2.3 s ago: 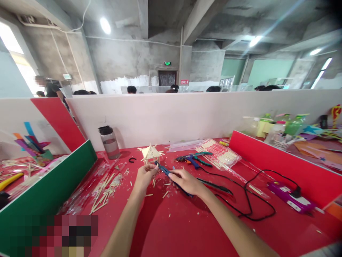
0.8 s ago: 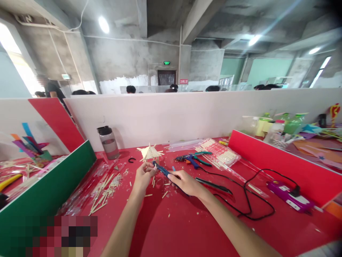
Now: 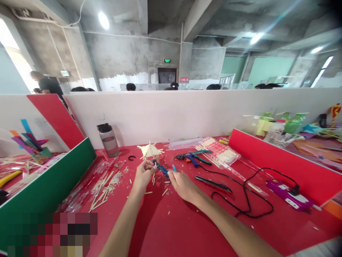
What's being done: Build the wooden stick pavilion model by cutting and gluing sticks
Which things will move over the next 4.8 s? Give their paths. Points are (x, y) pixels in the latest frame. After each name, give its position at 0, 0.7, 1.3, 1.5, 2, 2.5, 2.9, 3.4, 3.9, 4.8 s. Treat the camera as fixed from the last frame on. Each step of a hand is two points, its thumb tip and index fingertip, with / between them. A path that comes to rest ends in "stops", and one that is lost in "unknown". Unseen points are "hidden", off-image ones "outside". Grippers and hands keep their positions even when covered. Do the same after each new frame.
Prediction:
blue-handled cutting pliers: (164, 171) (164, 169) (177, 165) (185, 161) (189, 173) (197, 195) stops
short wooden stick piece: (154, 166) (153, 163) (160, 163) (160, 164) (166, 168) (171, 171) stops
left hand: (159, 166)/(153, 166) (159, 165)/(152, 165) (164, 166)/(163, 161) (163, 167)/(162, 162) (167, 166)/(162, 167) (172, 172)/(168, 173) (172, 170)/(169, 172) (170, 170)/(169, 173) (170, 171)/(168, 174) (163, 167)/(161, 166)
right hand: (169, 172)/(167, 179) (171, 171)/(169, 175) (178, 166)/(179, 169) (185, 164)/(189, 163) (185, 174)/(193, 167) (174, 174)/(172, 169) (172, 168)/(171, 171) (170, 170)/(171, 172) (170, 170)/(170, 172) (172, 167)/(171, 169)

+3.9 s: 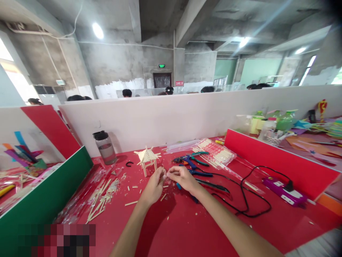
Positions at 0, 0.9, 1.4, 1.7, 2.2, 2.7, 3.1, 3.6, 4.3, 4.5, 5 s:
left hand: (167, 175)/(165, 179) (161, 171)/(158, 171) (165, 172)/(167, 174) (165, 176)/(167, 179) (167, 179)/(169, 183) (165, 182)/(166, 183) (167, 175)/(168, 177) (165, 177)/(166, 178) (163, 176)/(165, 178) (164, 173)/(165, 176) (166, 174)/(168, 175)

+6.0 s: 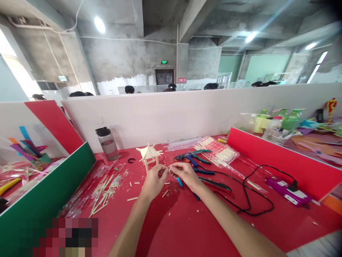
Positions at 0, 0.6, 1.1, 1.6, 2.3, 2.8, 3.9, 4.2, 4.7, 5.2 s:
right hand: (171, 168)/(168, 169) (171, 168)/(169, 170) (170, 168)/(170, 169) (169, 169)/(169, 171) (171, 168)/(168, 168) (172, 168)/(172, 169) (170, 170)/(170, 171) (169, 172)/(169, 172) (169, 169)/(169, 170) (168, 174)/(166, 175)

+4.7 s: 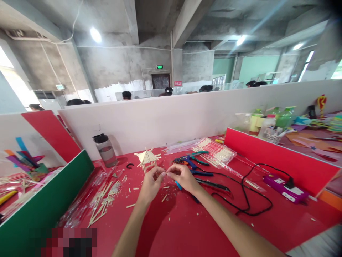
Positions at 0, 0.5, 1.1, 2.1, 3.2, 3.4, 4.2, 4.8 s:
blue hot glue gun: (185, 160) (185, 160) (185, 160) (179, 159) (171, 171) (171, 175) (172, 178) (172, 177)
short wooden stick piece: (166, 173) (164, 177) (162, 179) hidden hidden hidden (155, 173) (155, 170)
left hand: (165, 173)/(165, 174) (164, 176)/(163, 178) (161, 180)/(162, 182) (149, 155)/(146, 159) (144, 156)/(146, 156) (148, 156)/(149, 158) (151, 169)/(154, 172) (154, 167)/(155, 169)
right hand: (167, 173)/(167, 174) (166, 178)/(165, 179) (191, 163)/(192, 162) (182, 168)/(180, 160) (170, 175)/(171, 174) (170, 179)/(170, 176) (172, 183)/(170, 177) (173, 182)/(171, 177)

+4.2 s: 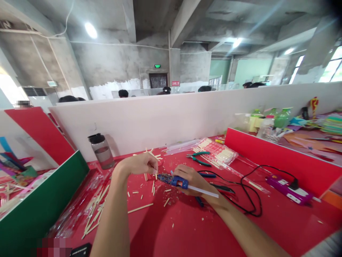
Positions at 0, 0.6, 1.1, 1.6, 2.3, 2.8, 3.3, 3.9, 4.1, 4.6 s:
blue hot glue gun: (176, 181) (177, 180) (178, 179) (177, 183) (177, 184) (177, 184) (178, 182) (179, 176) stops
short wooden stick piece: (157, 176) (157, 173) (150, 172) (124, 179) (154, 181) (155, 181) (154, 180) (156, 175) stops
left hand: (153, 172)/(155, 175) (156, 169)/(157, 172) (149, 170)/(146, 174) (126, 177)/(122, 179) (154, 181)/(154, 181) (153, 181)/(154, 182) (153, 177)/(153, 179) (155, 175)/(156, 179) stops
right hand: (175, 186)/(173, 180) (176, 185)/(174, 180) (176, 185)/(175, 179) (176, 188)/(174, 183) (176, 190)/(173, 183) (176, 191)/(173, 183) (175, 187)/(175, 184) (177, 182)/(180, 182) stops

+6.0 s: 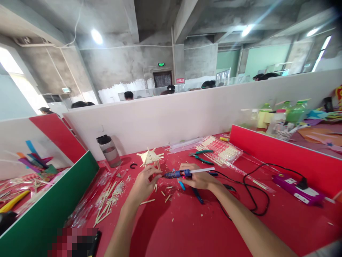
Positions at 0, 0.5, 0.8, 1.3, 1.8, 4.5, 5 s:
blue hot glue gun: (181, 174) (181, 174) (180, 174) (177, 180) (176, 177) (182, 163) (182, 163)
left hand: (160, 175)/(163, 174) (158, 174)/(161, 177) (152, 173)/(154, 174) (155, 172)/(157, 174) (147, 174)/(147, 176) unknown
right hand: (180, 180)/(185, 180) (180, 180)/(184, 180) (179, 179)/(183, 179) (176, 185)/(181, 183) (176, 184)/(179, 183) (179, 169)/(182, 174) (179, 169)/(183, 174)

